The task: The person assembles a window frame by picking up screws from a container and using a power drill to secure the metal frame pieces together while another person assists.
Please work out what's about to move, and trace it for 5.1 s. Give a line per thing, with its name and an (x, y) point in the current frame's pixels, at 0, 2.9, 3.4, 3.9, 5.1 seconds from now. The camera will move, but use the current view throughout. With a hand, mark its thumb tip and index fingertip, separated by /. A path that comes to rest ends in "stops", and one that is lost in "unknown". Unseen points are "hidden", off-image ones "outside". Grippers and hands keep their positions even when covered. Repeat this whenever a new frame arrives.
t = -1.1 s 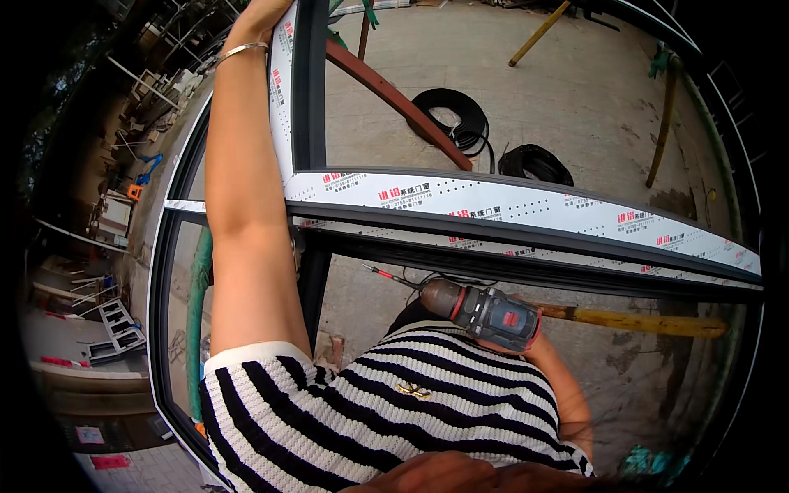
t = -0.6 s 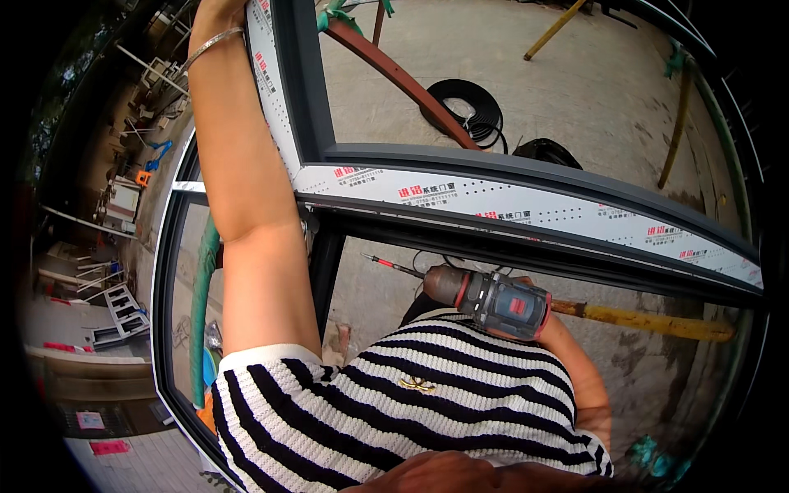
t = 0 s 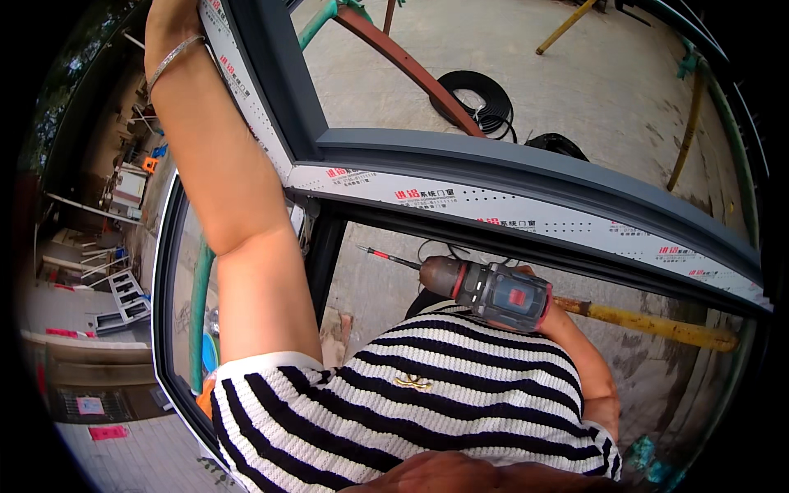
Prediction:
gray and red cordless drill: (493, 291) (421, 265) (432, 272) (425, 251) (388, 255)
gray aluminum window sash with white protective film: (450, 179) hidden hidden (327, 224) (446, 192)
right hand: (483, 325)/(483, 299) (413, 291)/(405, 259) (425, 299)/(415, 283) (414, 289)/(417, 283) (402, 289)/(410, 251)

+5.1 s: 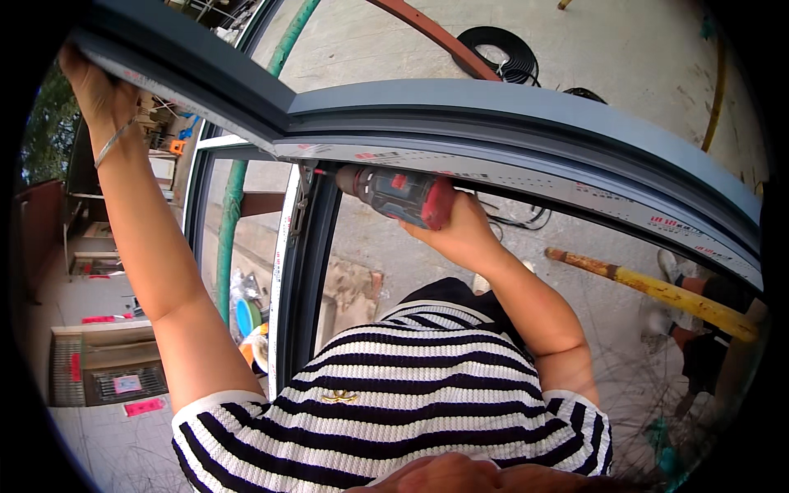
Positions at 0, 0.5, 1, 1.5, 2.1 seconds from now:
gray and red cordless drill: (397, 196) (420, 216) (390, 204) (397, 187) (403, 184)
gray aluminum window sash with white protective film: (450, 129) (448, 150) (447, 147) (464, 127) (471, 127)
right hand: (411, 230)/(420, 192) (416, 237)/(426, 202) (386, 222)/(399, 198) (387, 217)/(396, 202) (389, 215)/(397, 202)

